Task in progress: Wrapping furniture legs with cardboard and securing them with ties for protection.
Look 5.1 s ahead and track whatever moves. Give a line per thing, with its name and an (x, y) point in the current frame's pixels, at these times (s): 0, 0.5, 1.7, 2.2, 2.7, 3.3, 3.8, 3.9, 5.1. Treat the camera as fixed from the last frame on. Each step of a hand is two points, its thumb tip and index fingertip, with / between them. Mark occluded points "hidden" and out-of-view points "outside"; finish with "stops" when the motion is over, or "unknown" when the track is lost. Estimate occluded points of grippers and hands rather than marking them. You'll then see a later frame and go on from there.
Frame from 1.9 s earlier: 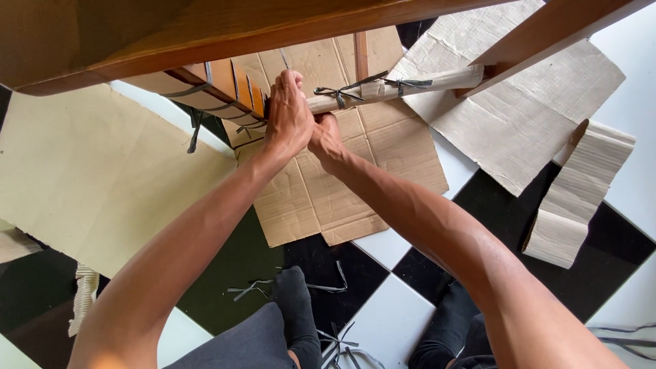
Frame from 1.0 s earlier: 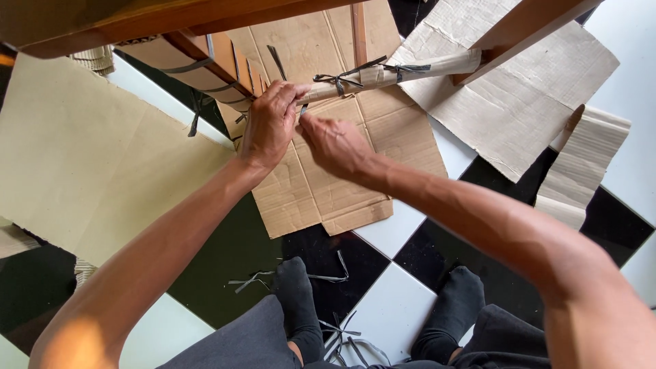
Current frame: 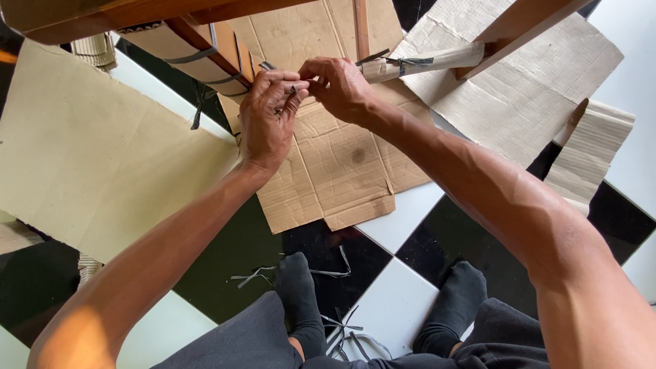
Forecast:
dark plastic tie strip: (290, 93) (297, 81) (302, 95) (305, 91) (311, 89) (311, 94) (311, 94) (311, 92) (310, 79)
left hand: (306, 90)/(306, 82) (310, 88)/(304, 78) (296, 77)/(308, 102) (298, 110)/(296, 120) (303, 125)/(301, 131) (308, 124)/(306, 126) (304, 124)/(301, 124) (306, 121)/(300, 124) (305, 89)/(296, 56)
right hand: (302, 85)/(302, 84) (300, 93)/(315, 104) (304, 92)/(309, 92) (304, 68)/(312, 71) (304, 43)/(315, 49) (296, 43)/(315, 53) (306, 82)/(312, 83) (305, 77)/(314, 81) (310, 83)/(318, 91)

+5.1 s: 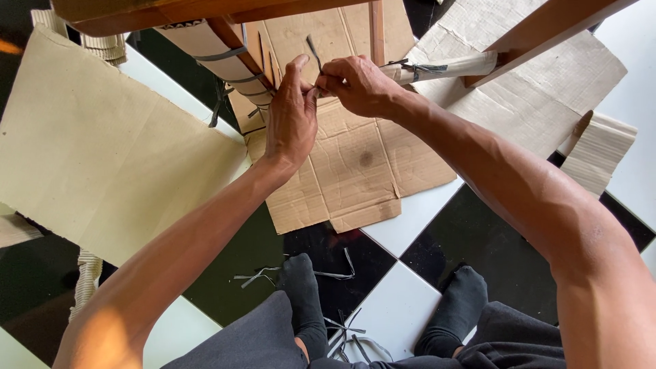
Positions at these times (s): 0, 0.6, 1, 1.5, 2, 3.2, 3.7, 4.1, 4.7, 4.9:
dark plastic tie strip: (319, 82) (323, 99) (326, 99) (321, 100) (318, 91) (308, 85) stops
dark plastic tie strip: (347, 277) (347, 277) (347, 277) (347, 277) (347, 277) (347, 277) (337, 278) (301, 229) (379, 151) (379, 162)
left hand: (315, 91)/(309, 58) (317, 100)/(319, 81) (321, 90)/(307, 87) (313, 94)/(317, 74) (316, 95)/(305, 90) (285, 141)/(292, 135) (291, 153)/(294, 147) (301, 164)/(303, 160) (352, 153)/(347, 169) (353, 160)/(349, 172)
right hand: (320, 86)/(327, 94) (323, 89)/(327, 90) (320, 84)/(322, 76) (323, 81)/(325, 77) (321, 78)/(330, 80) (337, 264)/(335, 259) (355, 270)/(348, 257) (347, 208)/(355, 218) (415, 146)/(413, 148) (411, 165)/(410, 151)

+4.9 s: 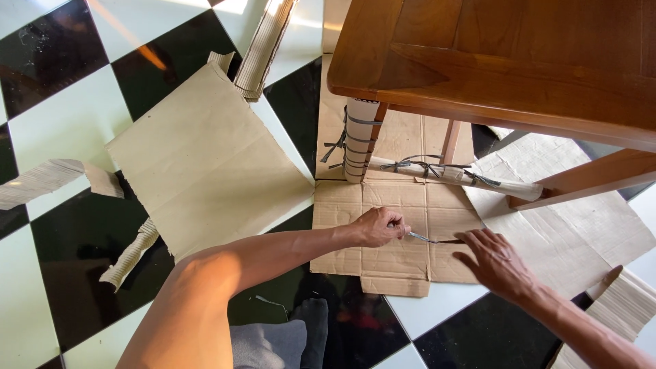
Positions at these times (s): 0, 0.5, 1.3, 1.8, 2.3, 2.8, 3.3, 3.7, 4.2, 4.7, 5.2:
dark plastic tie strip: (430, 240) (417, 225) (440, 217) (416, 219) (507, 208) (486, 183) (485, 175) (483, 184) (508, 165) (487, 164) (498, 168)
left hand: (409, 231)/(401, 239) (424, 233)/(419, 237) (410, 210)/(399, 215) (414, 214)/(412, 218) (424, 192)/(414, 195) (503, 176)/(485, 168) (497, 172)/(489, 175) (501, 160)/(497, 159) (512, 173)/(507, 174) (511, 162)/(505, 163) (526, 171)/(522, 166)
right hand: (458, 252)/(459, 240) (419, 236)/(422, 219) (477, 228)/(482, 226) (418, 219)/(422, 226) (533, 230)/(521, 235) (493, 191)/(480, 190) (490, 191)/(479, 185) (488, 201)/(476, 207) (544, 154)/(522, 162) (504, 173)/(499, 174) (505, 169)/(497, 174)

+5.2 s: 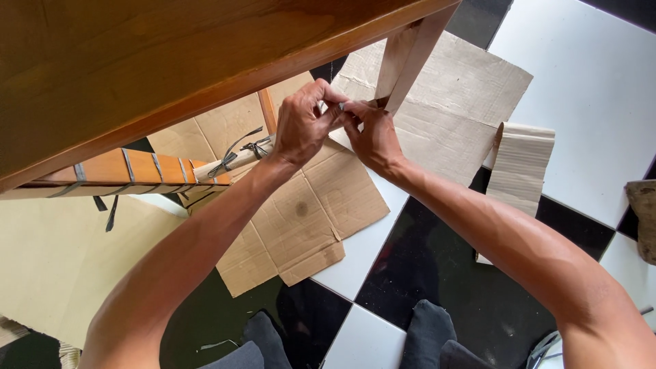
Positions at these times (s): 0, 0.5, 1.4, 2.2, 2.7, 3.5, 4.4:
dark plastic tie strip: (340, 107) (340, 99) (337, 127) (338, 120) (337, 124) (353, 113) (354, 118)
left hand: (355, 103)/(348, 100) (329, 105)/(347, 100) (345, 101)/(336, 125) (319, 80)/(326, 85) (344, 131)/(346, 126) (360, 123)/(352, 114) (341, 111)/(341, 114)
right hand: (341, 108)/(340, 116) (339, 109)/(340, 122) (345, 114)/(346, 119) (349, 151)/(351, 149) (341, 124)/(345, 122) (347, 129)/(355, 127) (349, 124)/(353, 124)

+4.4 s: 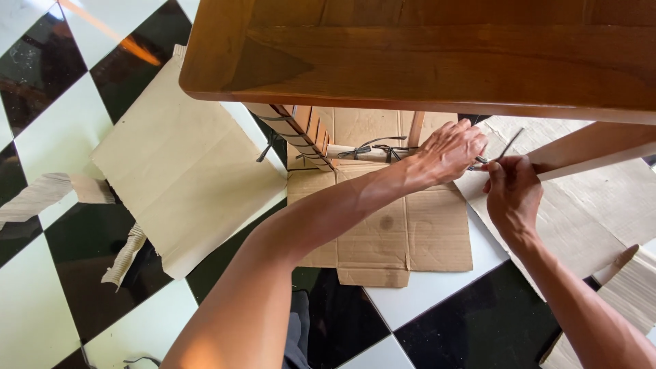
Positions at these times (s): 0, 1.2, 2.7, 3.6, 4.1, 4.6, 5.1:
dark plastic tie strip: (492, 160) (614, 183) (581, 185) (555, 183) (544, 217) stops
left hand: (477, 147)/(475, 150) (480, 160)/(481, 159) (467, 146)/(475, 130) (462, 171)/(460, 168) (435, 204)/(442, 189) (312, 208)/(296, 209) (328, 145)/(301, 127)
right hand: (492, 163)/(495, 165) (499, 158)/(489, 161) (493, 165)/(498, 157) (489, 157)/(497, 159) (499, 205)/(506, 201) (599, 199)/(604, 194) outside/(654, 103)

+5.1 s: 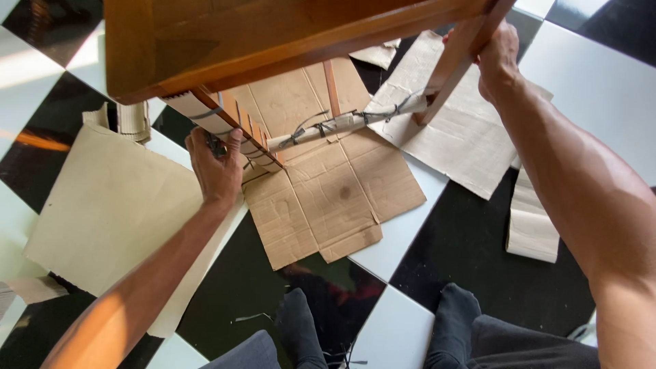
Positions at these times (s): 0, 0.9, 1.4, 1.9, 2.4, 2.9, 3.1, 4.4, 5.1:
wooden chair: (287, 31) (273, 11) (259, 13) (348, 26) (407, 2) outside stops
large beige cardboard sheet: (118, 215) (118, 215) (118, 215) (118, 215) (118, 215) (118, 215) (118, 215) (118, 215) (151, 352)
narrow corrugated cardboard strip: (95, 117) (95, 117) (95, 117) (95, 117) (95, 117) (95, 117) (96, 119) (98, 127) (49, 210)
long folded corrugated cardboard piece: (132, 118) (132, 118) (132, 118) (132, 118) (132, 118) (132, 118) (132, 118) hidden (83, 196)
left hand: (239, 131)/(213, 126) (200, 87)/(165, 84) (202, 87)/(149, 87) (208, 63)/(178, 64) (224, 81)/(182, 76) (179, 134)/(157, 118) (154, 144)/(126, 128) (126, 136)/(118, 132) (111, 241)/(93, 239)
right hand: (492, 6)/(460, 21) (445, 36)/(419, 48) (477, 4)/(446, 20) (442, 12)/(422, 19) (433, 21)/(415, 31) (420, 91)/(420, 89) (342, 166)/(341, 160) (232, 168)/(227, 156) (381, 184)/(369, 186)

